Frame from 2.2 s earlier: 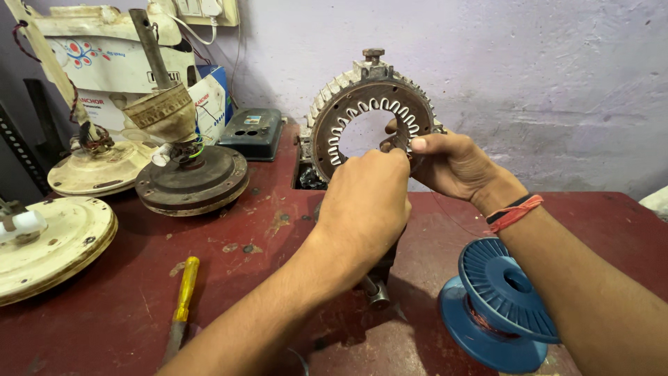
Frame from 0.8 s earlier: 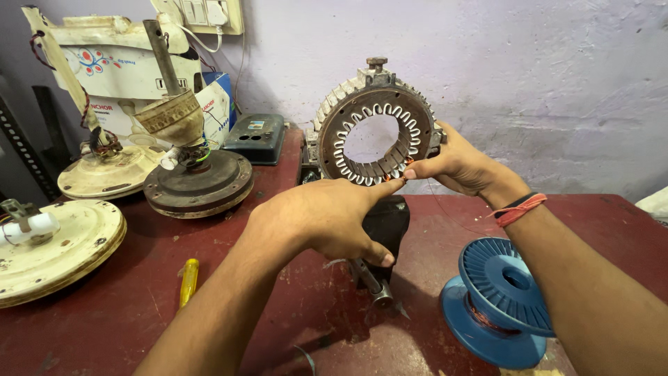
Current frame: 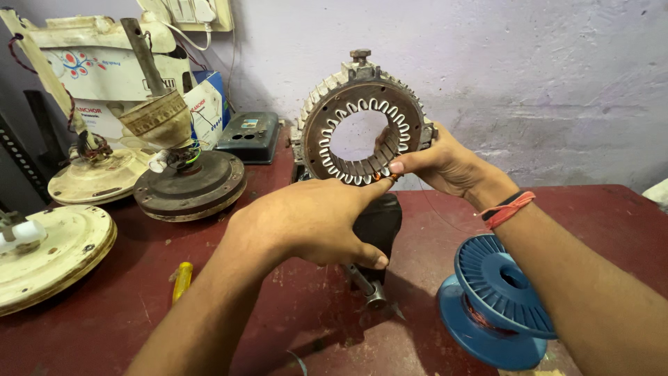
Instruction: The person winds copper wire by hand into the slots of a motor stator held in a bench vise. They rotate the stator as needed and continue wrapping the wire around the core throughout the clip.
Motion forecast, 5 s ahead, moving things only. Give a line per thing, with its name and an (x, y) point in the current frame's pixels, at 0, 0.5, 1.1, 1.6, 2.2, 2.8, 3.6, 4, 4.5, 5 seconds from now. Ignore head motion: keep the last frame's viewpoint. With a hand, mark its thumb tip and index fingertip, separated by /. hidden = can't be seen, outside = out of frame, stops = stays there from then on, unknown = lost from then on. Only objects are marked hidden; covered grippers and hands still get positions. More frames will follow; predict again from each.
thin copper wire strand: (395, 175) (398, 176) (418, 183) (416, 181) hidden hidden (418, 202) (412, 183) (466, 195) (475, 228)
left hand: (383, 269)/(393, 171) (390, 191)/(362, 157) (378, 192)/(374, 123) (377, 191)/(371, 124) (382, 186)/(379, 151) (393, 193)/(382, 147) (379, 184)/(378, 150) (374, 184)/(375, 152) (373, 189)/(373, 155) (377, 184)/(386, 146)
right hand: (395, 168)/(380, 135) (400, 173)/(384, 138) (401, 171)/(383, 141) (398, 165)/(386, 126) (400, 173)/(383, 139) (551, 195)/(559, 207) (468, 203)/(474, 166) (414, 194)/(419, 198) (486, 209)/(490, 219) (497, 243)/(512, 254)

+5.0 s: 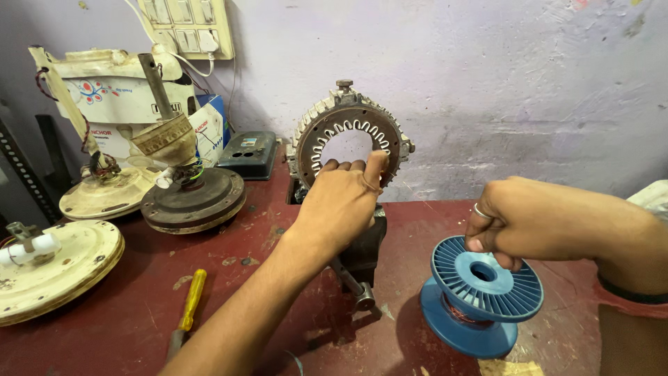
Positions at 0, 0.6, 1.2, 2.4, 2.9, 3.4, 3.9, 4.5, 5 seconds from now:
thin copper wire strand: (454, 233) (459, 218) (394, 188) (426, 223) (414, 169) (396, 165) (389, 165) (373, 199) (394, 177)
left hand: (366, 195)/(372, 161) (364, 194)/(393, 173) (369, 198)/(363, 140) (365, 193)/(390, 167) (363, 202)/(394, 189) (356, 192)/(380, 170) (345, 193)/(381, 174) (355, 195)/(364, 155) (361, 199)/(358, 184)
right hand: (474, 246)/(488, 256) (474, 217)/(473, 214) (397, 217)/(400, 188) (468, 236)/(456, 247) (423, 167)/(419, 158) (403, 157)/(407, 149) (395, 160)/(407, 157) (386, 201)/(383, 188) (402, 175)/(405, 167)

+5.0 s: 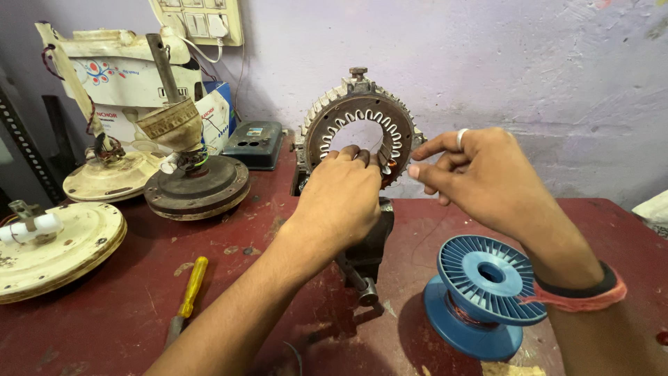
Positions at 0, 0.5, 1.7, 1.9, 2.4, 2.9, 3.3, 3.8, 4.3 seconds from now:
thin copper wire strand: (403, 171) (411, 176) (396, 164) (396, 164) (396, 173) (396, 174) (393, 173) stops
left hand: (368, 193)/(365, 177) (366, 190)/(363, 158) (358, 204)/(343, 175) (359, 214)/(352, 175) (382, 185)/(367, 182) (385, 182)/(363, 178) (385, 183)/(365, 180) (384, 183)/(361, 181) (388, 185)/(366, 170)
right hand: (413, 170)/(415, 162) (428, 176)/(430, 183) (402, 158)/(407, 158) (403, 153)/(406, 150) (405, 172)/(404, 165) (406, 174)/(410, 169) (407, 112)/(403, 98) (389, 172)/(383, 125) (392, 163)/(379, 146)

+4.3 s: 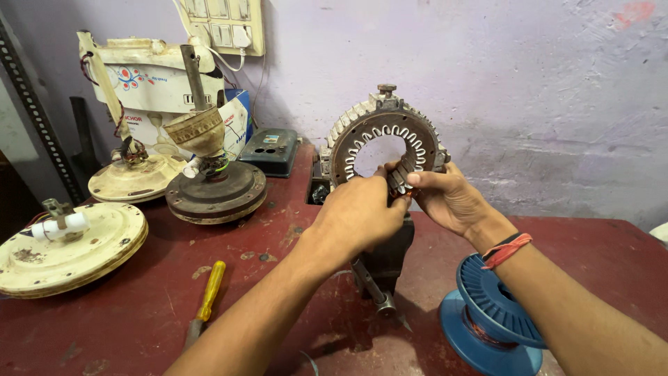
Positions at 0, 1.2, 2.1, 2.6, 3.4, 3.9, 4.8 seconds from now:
thin copper wire strand: (409, 190) (414, 199) (426, 212) (427, 218) (432, 211) (444, 211) (455, 225)
left hand: (408, 199)/(385, 183) (421, 238)/(404, 272) (451, 265)/(425, 287) (447, 267)/(426, 283) (454, 230)/(434, 248) (473, 239)/(454, 259) (478, 274)/(447, 292)
right hand: (411, 177)/(397, 159) (410, 178)/(396, 158) (412, 180)/(396, 156) (401, 198)/(395, 158) (401, 196)/(395, 170) (410, 191)/(398, 167) (409, 179)/(392, 156)

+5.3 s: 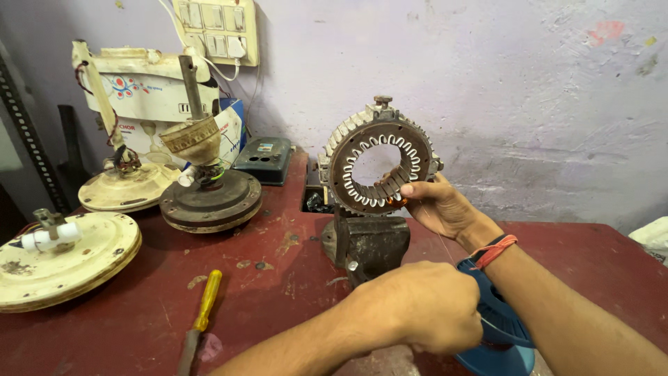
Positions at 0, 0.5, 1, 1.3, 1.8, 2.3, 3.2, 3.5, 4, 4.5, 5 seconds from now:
thin copper wire strand: (445, 248) (407, 200) (408, 193) (413, 202) (435, 224) (409, 205) (406, 215) (416, 207) (447, 228) (466, 195) (415, 180)
left hand: (470, 328)/(437, 338) (407, 201)/(393, 159) (394, 215)/(386, 185) (392, 215)/(386, 192) (394, 221)/(387, 186) (391, 220)/(385, 160) (389, 216)/(387, 180) (392, 211)/(388, 178) (397, 209)/(400, 180) (386, 213)/(407, 196) (399, 232)/(416, 199)
right hand: (406, 188)/(390, 168) (410, 192)/(396, 171) (404, 197)/(390, 175) (419, 200)/(416, 206) (461, 245)/(473, 260) (414, 203)/(429, 136) (407, 224)/(419, 231) (419, 209)/(425, 220) (481, 258)/(481, 269) (510, 198)/(504, 194) (425, 170)/(419, 168)

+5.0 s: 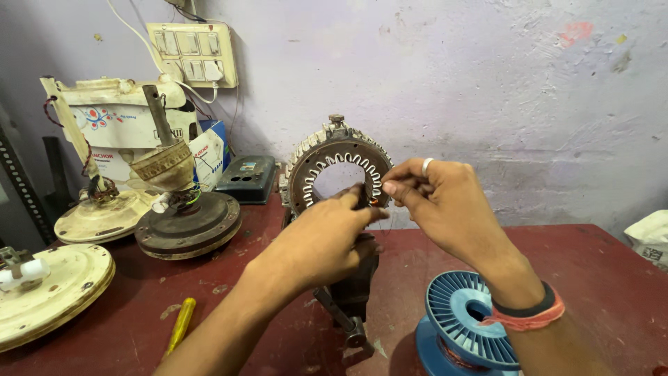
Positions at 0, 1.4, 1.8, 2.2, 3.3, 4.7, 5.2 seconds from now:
thin copper wire strand: (382, 195) (374, 210) (379, 211) (374, 221) (378, 215) (375, 214) (377, 206)
left hand: (370, 249)/(386, 214) (340, 218)/(353, 208) (353, 216)/(344, 211) (352, 222)/(352, 191) (365, 226)/(342, 224) (358, 220)/(344, 228) (368, 220)/(348, 224)
right hand: (390, 185)/(385, 183) (389, 224)/(376, 201) (390, 218)/(386, 204) (378, 217)/(383, 208) (390, 212)/(383, 207) (382, 214)/(360, 181) (381, 206)/(381, 190)

